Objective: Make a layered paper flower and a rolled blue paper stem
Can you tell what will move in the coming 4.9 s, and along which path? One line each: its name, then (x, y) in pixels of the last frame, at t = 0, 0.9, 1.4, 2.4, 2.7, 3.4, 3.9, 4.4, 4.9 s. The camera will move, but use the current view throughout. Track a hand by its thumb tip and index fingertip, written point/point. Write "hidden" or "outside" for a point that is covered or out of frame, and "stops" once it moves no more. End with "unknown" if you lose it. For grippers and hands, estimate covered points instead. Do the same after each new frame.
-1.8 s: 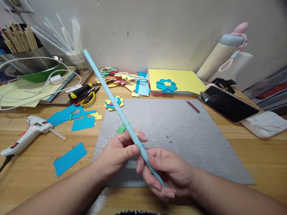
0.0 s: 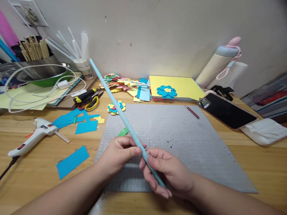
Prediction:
rolled light blue paper stem: (127, 124) (135, 127) (135, 122) (141, 137) (141, 138) (142, 130) (130, 140) (137, 139) (147, 140)
left hand: (145, 149)/(143, 150) (145, 144)/(144, 150) (142, 146)/(140, 157) (140, 147)/(141, 149) (138, 146)/(140, 148) (133, 140)/(135, 147) (116, 118)/(124, 117) (116, 117)/(118, 118) (114, 118)/(117, 119)
right hand: (145, 154)/(141, 166) (149, 149)/(143, 163) (145, 151)/(142, 160) (148, 151)/(141, 163) (147, 151)/(141, 164) (149, 147)/(141, 158) (146, 156)/(143, 181) (155, 153)/(158, 160) (171, 153)/(180, 165)

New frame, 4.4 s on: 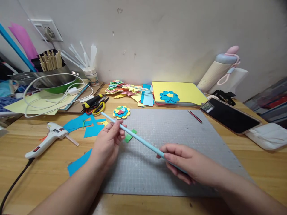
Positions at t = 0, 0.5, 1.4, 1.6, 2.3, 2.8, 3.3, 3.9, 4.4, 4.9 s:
rolled light blue paper stem: (143, 142) (153, 143) (175, 139) (175, 140) (178, 139) (178, 140) (181, 141) (171, 136) (213, 127) (232, 145)
green paper strip: (130, 136) (130, 136) (132, 136) (122, 130) (125, 137) (89, 155) (92, 152) stops
left hand: (124, 122)/(125, 123) (121, 122)/(124, 123) (132, 137)/(128, 136) (123, 132)/(119, 132) (124, 139)/(122, 143) (87, 156)/(85, 157) (162, 168)/(160, 170) (166, 162)/(162, 172) (160, 155)/(155, 166) (159, 159)/(159, 162)
right hand: (161, 156)/(164, 163) (176, 157)/(185, 168) (179, 142)/(176, 150) (179, 143)/(176, 150) (183, 144)/(179, 151) (183, 144)/(177, 150) (178, 147)/(174, 148) (167, 141)/(166, 138) (168, 148)/(165, 146) (161, 159)/(159, 154)

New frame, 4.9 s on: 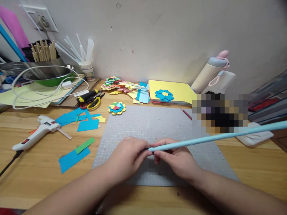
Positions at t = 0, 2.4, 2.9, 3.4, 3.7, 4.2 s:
rolled light blue paper stem: (215, 137) (159, 135) (136, 135) (125, 131) (120, 130) (123, 133)
left hand: (150, 152)/(150, 155) (154, 180)/(154, 170) (110, 112)/(114, 117) (110, 111)/(112, 118) (101, 109)/(105, 117) (105, 110)/(108, 118)
right hand: (153, 151)/(151, 147) (162, 131)/(161, 134) (160, 138)/(148, 151) (151, 151)/(148, 161) (150, 153)/(148, 162) (152, 160)/(149, 168)

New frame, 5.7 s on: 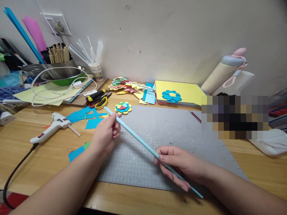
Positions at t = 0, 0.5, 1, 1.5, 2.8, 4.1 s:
rolled light blue paper stem: (152, 150) (152, 156) (114, 149) (99, 154) (106, 162) (118, 165)
scissors with red and yellow handles: (103, 101) (103, 101) (103, 101) (103, 101) (151, 108) (173, 143)
left hand: (119, 113)/(120, 118) (113, 110)/(117, 115) (76, 90)/(81, 95) (129, 104)/(126, 107) (130, 104)/(132, 111) (145, 130)/(145, 143)
right hand: (156, 156)/(155, 164) (158, 162)/(158, 171) (155, 162)/(151, 169) (155, 159)/(152, 163) (163, 143)/(155, 144) (164, 140)/(162, 147)

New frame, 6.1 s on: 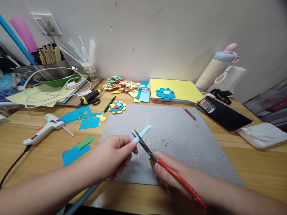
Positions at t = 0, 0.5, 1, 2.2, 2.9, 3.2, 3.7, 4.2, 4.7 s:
rolled light blue paper stem: (102, 178) (107, 179) (109, 177) (108, 131) (153, 151) (145, 142) (127, 122) (124, 119) (132, 126)
scissors with red and yellow handles: (157, 161) (157, 164) hidden (163, 122) (157, 127) stops
left hand: (141, 143)/(137, 154) (142, 144)/(139, 156) (142, 143)/(140, 156) (93, 83)/(100, 83) (119, 110)/(124, 114) (121, 112)/(124, 112) (126, 112)/(127, 114) (134, 121)/(135, 121) (140, 126)/(137, 126)
right hand: (152, 167)/(160, 176) (150, 177)/(160, 178) unknown

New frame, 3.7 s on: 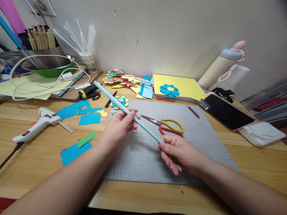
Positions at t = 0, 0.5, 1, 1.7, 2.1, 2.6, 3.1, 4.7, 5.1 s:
rolled light blue paper stem: (134, 118) (131, 115) (139, 123) (131, 117) (137, 123) (132, 119) (116, 105) (132, 115) (135, 121)
scissors with red and yellow handles: (163, 124) (163, 124) (163, 124) (163, 124) (163, 124) (163, 124) (163, 124) hidden (166, 165)
left hand: (134, 107)/(134, 109) (143, 117)/(143, 117) (150, 123)/(145, 122) (146, 119)/(137, 123) (151, 123)/(140, 127) (148, 121)/(139, 126) (128, 109)/(127, 112) (140, 113)/(136, 117) (143, 118)/(139, 122)
right hand: (157, 142)/(159, 150) (161, 137)/(157, 147) (157, 143)/(156, 152) (154, 146)/(155, 155) (156, 147)/(156, 157) (155, 147)/(156, 156) (167, 131)/(166, 127) unknown

